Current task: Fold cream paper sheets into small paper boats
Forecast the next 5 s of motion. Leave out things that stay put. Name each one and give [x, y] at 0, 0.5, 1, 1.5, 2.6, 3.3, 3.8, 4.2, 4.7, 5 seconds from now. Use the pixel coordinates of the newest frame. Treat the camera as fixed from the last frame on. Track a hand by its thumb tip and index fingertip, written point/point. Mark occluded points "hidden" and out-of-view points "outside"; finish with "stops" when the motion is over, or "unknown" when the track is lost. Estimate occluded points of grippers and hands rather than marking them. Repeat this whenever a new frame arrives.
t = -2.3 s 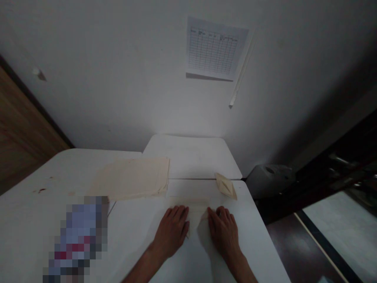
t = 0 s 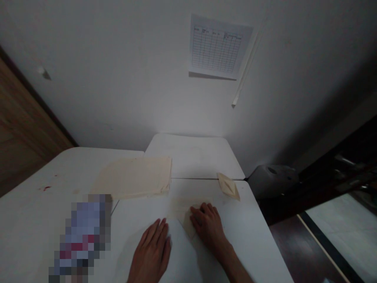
left hand: [170, 241]/[172, 224] [184, 232]/[183, 212] [174, 222]/[174, 209] [181, 208]/[184, 196] [176, 209]/[183, 207] [178, 220]/[179, 218] [175, 215]/[174, 211] [175, 215]/[172, 214] [171, 221]/[171, 222] [168, 224]/[170, 228]
right hand: [194, 216]/[191, 209] [201, 218]/[197, 208] [215, 213]/[213, 206] [199, 212]/[197, 196] [204, 209]/[198, 209] [208, 216]/[204, 211] [208, 212]/[208, 201] [207, 212]/[208, 201] [211, 216]/[208, 207] [212, 218]/[209, 212]

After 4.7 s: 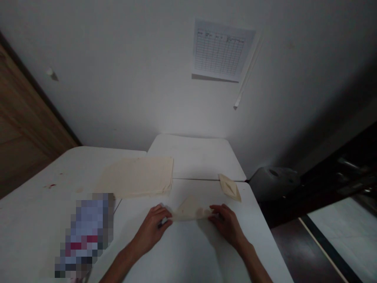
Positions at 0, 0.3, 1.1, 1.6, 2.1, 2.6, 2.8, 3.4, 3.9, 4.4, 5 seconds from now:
left hand: [173, 221]/[172, 222] [169, 224]/[171, 228] [173, 216]/[172, 219] [170, 218]/[175, 208] [169, 230]/[189, 222] [169, 231]/[189, 222] [169, 232]/[189, 221] [168, 232]/[188, 221] [168, 232]/[189, 221] [168, 233]/[187, 223] [172, 236]/[188, 224]
right hand: [212, 217]/[210, 208] [214, 219]/[211, 213] [211, 212]/[211, 201] [211, 212]/[211, 201] [210, 214]/[207, 206] [200, 228]/[191, 221] [204, 226]/[193, 219] [219, 227]/[211, 215] [214, 224]/[208, 217] [197, 219]/[190, 216] [195, 219]/[190, 216]

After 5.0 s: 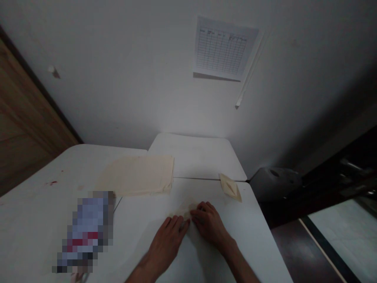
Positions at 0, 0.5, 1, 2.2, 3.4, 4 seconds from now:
cream paper sheet: [188, 209] [186, 211] [184, 209] [189, 208] [187, 209] [190, 219]
left hand: [172, 234]/[188, 223] [166, 237]/[178, 221] [172, 236]/[177, 217] [171, 225]/[174, 214] [171, 216]/[175, 213] [167, 222]/[179, 217]
right hand: [195, 218]/[190, 215] [195, 218]/[191, 216] [194, 220]/[189, 214] [209, 227]/[207, 211] [204, 211]/[201, 211] [208, 220]/[201, 217]

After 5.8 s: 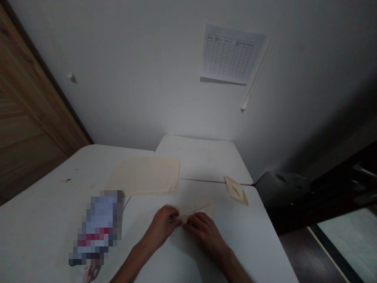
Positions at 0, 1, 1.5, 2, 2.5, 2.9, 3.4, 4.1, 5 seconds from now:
left hand: [178, 221]/[179, 219] [175, 221]/[177, 220] [172, 217]/[170, 217] [169, 236]/[180, 227] [167, 241]/[182, 227] [167, 242]/[185, 226] [168, 243]/[186, 227] [168, 244]/[186, 226] [170, 245]/[186, 225]
right hand: [188, 233]/[183, 227] [186, 233]/[180, 227] [186, 233]/[179, 225] [188, 232]/[180, 226] [190, 232]/[184, 231] [194, 228]/[189, 231] stops

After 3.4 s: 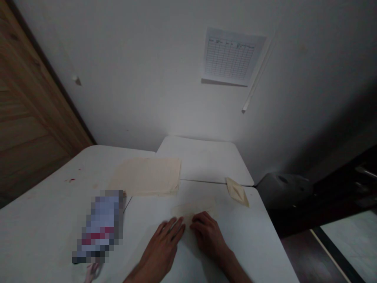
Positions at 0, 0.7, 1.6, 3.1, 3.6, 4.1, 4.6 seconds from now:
cream paper sheet: [188, 212] [189, 212] [189, 212] [200, 213] [199, 209] [201, 209] [202, 208]
left hand: [168, 243]/[187, 227] [169, 245]/[186, 226] [171, 245]/[187, 226] [199, 233]/[201, 225] [203, 230]/[205, 225] [203, 223]/[205, 225] [205, 216]/[205, 218]
right hand: [196, 228]/[189, 231] [195, 227]/[189, 229] [195, 227]/[189, 229] [213, 216]/[209, 202] [210, 214]/[208, 202] [214, 215]/[212, 204] [216, 229]/[208, 222]

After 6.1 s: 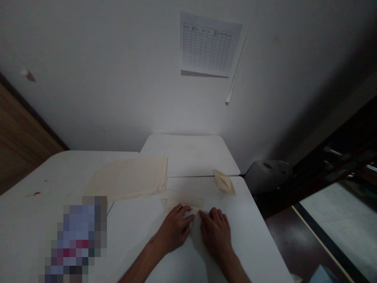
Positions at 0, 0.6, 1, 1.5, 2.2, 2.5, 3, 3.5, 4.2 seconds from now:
cream paper sheet: [193, 208] [189, 210] [184, 213] [183, 217] [185, 216] [187, 214] [185, 215] [182, 216] [183, 218]
left hand: [187, 225]/[196, 218] [177, 217]/[187, 212] [163, 214]/[165, 201] [167, 213]/[167, 212] [170, 215]/[180, 211] [175, 214]/[182, 212] [172, 218]/[178, 216] [163, 218]/[172, 213] [164, 222]/[171, 219]
right hand: [205, 221]/[200, 213] [203, 209]/[203, 197] [199, 206]/[200, 189] [198, 207]/[196, 204] [204, 207]/[196, 207] [201, 206]/[195, 207] [199, 213]/[194, 212] [200, 211]/[194, 211] [204, 216]/[195, 214]

